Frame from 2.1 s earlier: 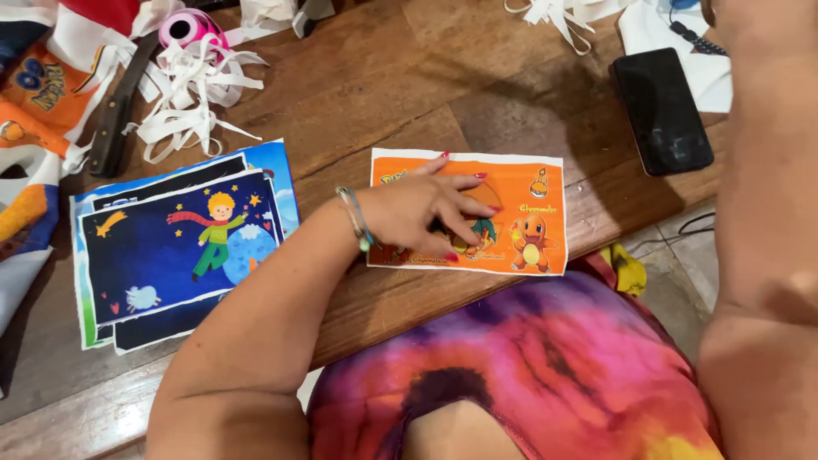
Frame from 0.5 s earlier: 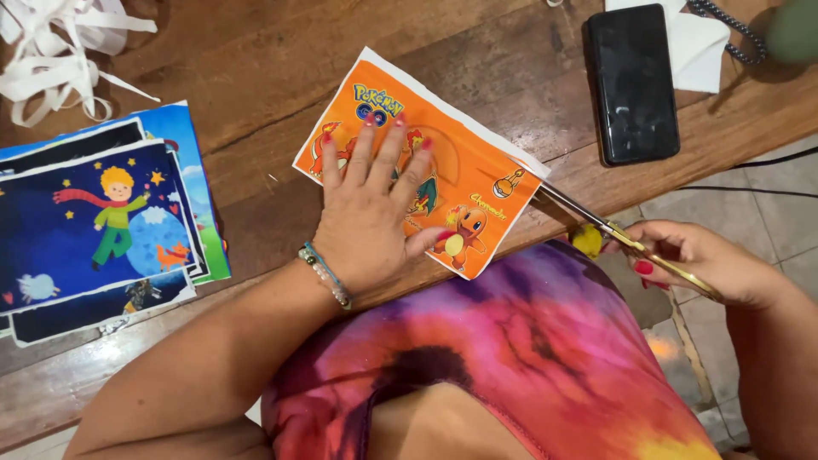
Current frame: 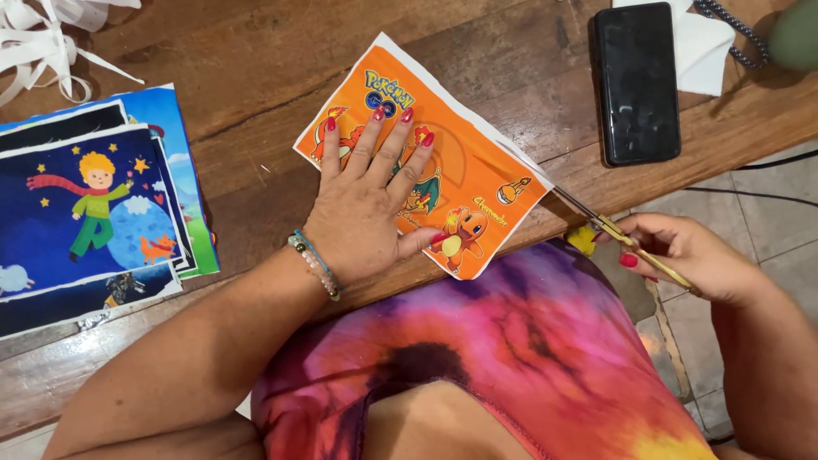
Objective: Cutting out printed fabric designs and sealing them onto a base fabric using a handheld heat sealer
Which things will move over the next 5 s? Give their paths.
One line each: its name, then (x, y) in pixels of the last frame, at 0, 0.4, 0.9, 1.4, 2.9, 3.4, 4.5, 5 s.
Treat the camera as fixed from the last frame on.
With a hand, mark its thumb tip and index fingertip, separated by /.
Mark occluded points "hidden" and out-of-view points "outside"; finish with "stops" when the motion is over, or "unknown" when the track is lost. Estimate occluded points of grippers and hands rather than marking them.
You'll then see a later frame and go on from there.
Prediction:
orange Pokémon fabric print: (423, 157) (426, 158) (425, 160) (425, 160) (434, 171) (433, 173) (437, 181) (435, 181)
gold-handled scissors: (611, 229) (608, 234) (607, 236) (607, 235) (593, 240) (590, 239) (582, 237) (581, 237)
left hand: (446, 237)/(431, 143) (447, 243)/(435, 144) (444, 241)/(434, 146) (445, 242)/(433, 147) (447, 254)/(445, 157) (443, 256)/(444, 156) (448, 263)/(454, 171) (452, 272)/(478, 204)
right hand: (625, 265)/(608, 237) (618, 267)/(603, 242) (617, 271)/(605, 242) (617, 273)/(606, 245) (605, 279)/(588, 255) (604, 281)/(590, 264) (587, 276)/(574, 264) (588, 278)/(575, 269)

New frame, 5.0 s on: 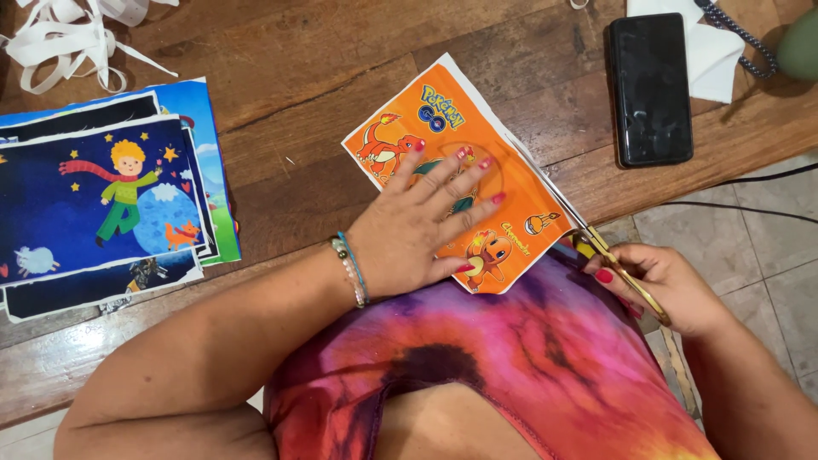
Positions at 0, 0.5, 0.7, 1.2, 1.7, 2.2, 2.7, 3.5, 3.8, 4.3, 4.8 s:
orange Pokémon fabric print: (458, 175) (454, 176) (455, 177) (459, 183) (464, 187) (468, 192) (469, 194) (468, 197) (467, 196) (425, 207) (204, 116)
gold-handled scissors: (594, 238) (586, 228) (585, 228) (582, 226) (583, 230) (580, 226) (578, 227) (569, 224) (574, 224) (539, 177) (398, 88)
left hand: (471, 265)/(499, 198) (470, 266)/(500, 219) (469, 266)/(499, 220) (466, 273)/(499, 231) (469, 279)/(501, 235) (471, 285)/(506, 247) (473, 289)/(508, 247) (471, 298)/(507, 254) (472, 298)/(506, 254) (376, 145)/(382, 81) (97, 36)/(123, 15)
right hand: (601, 278)/(588, 270) (593, 270)/(585, 260) (592, 269)/(586, 264) (588, 268)/(580, 257) (584, 268)/(582, 267) (581, 265)/(579, 260) (578, 266)/(578, 264) (572, 263)/(569, 260) (576, 262)/(573, 260) (549, 220)/(536, 211) (420, 147)/(407, 149)

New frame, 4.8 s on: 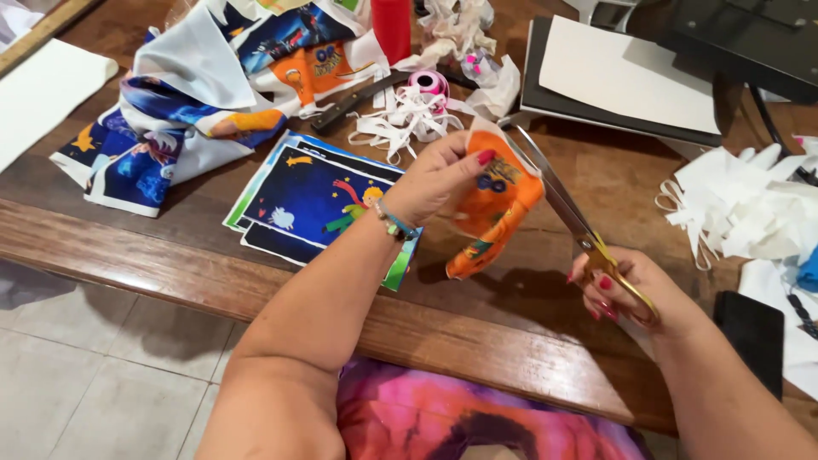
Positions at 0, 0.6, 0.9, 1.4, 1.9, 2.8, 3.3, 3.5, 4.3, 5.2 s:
orange Pokémon fabric print: (496, 204) (486, 201) (491, 227) (485, 230) (483, 223) (482, 220) (482, 220) (485, 221) (498, 225) (501, 234)
gold-handled scissors: (594, 245) (569, 254) (574, 260) (563, 260) (559, 255) (557, 248) stops
left hand: (489, 155)/(498, 153) (489, 161)/(504, 160) (490, 172)/(510, 160) (491, 166)/(509, 156) (483, 166)/(503, 160) (483, 159)/(504, 155) (480, 156)/(502, 153) (483, 160)/(503, 158) (503, 167)/(515, 176) (515, 177)/(524, 182)
right hand: (596, 281)/(573, 282) (567, 285)/(549, 260) (571, 290)/(554, 260) (556, 287)/(552, 251) (549, 284)/(551, 252) (548, 278)/(549, 260) (555, 284)/(554, 268) (553, 283)/(552, 265) (549, 281)/(549, 261) (545, 277)/(544, 252)

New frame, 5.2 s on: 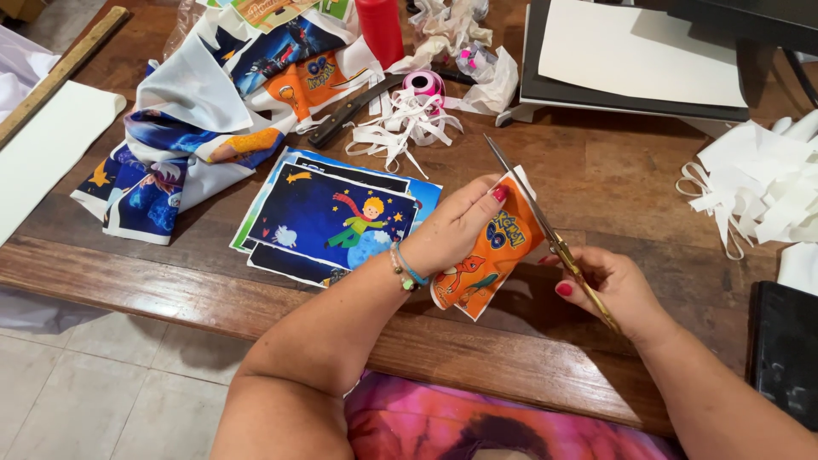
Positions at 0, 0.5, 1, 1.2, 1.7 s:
left hand: (501, 187)/(515, 189) (504, 187)/(517, 196) (512, 193)/(522, 212) (515, 202)/(525, 216) (511, 202)/(526, 214)
right hand: (549, 285)/(548, 257) (553, 285)/(555, 262) (549, 284)/(550, 257) (551, 283)/(552, 257) (557, 287)/(561, 267)

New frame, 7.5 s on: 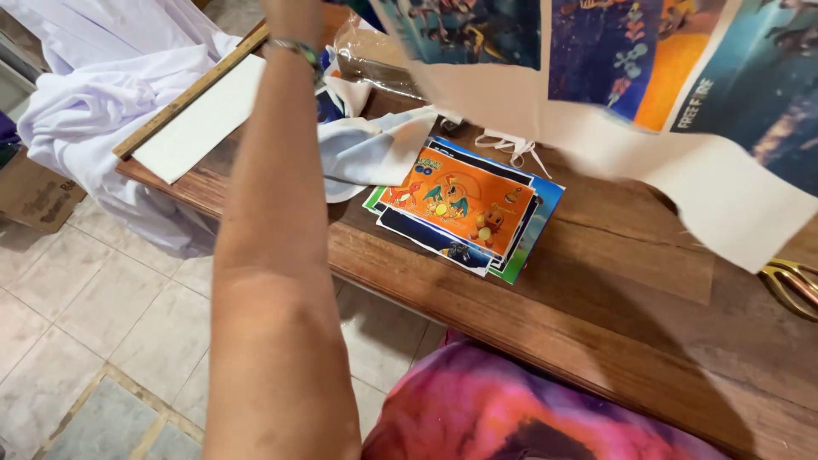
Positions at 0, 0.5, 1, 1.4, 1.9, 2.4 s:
gold-handled scissors: (789, 282) (789, 282) (792, 264) (794, 251) (796, 236) hidden

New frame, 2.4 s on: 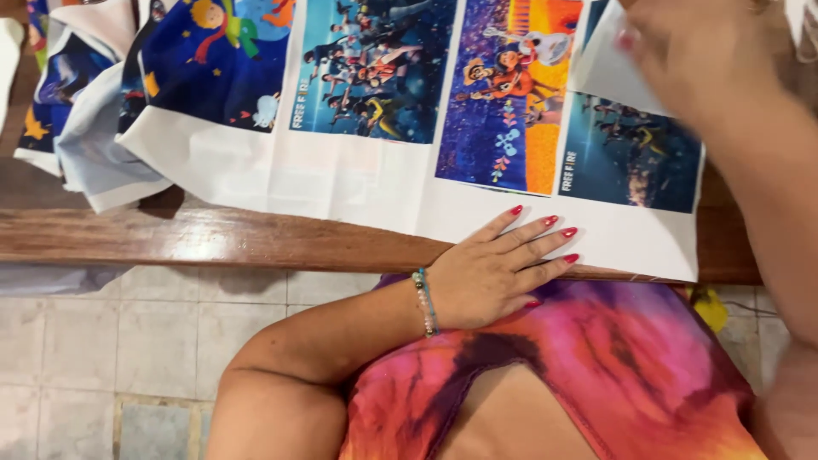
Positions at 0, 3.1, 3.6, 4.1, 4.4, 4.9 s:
long white fabric sheet with four printed panels: (415, 115) (432, 118) (410, 126) (415, 119) stops
small white fabric scrap: hidden hidden hidden (767, 93) (749, 138) hidden
left hand: (535, 303)/(576, 259) (515, 223)/(495, 153) (499, 234)/(488, 163) (587, 199)/(585, 110) (729, 149)/(725, 159) (771, 111)/(798, 115)

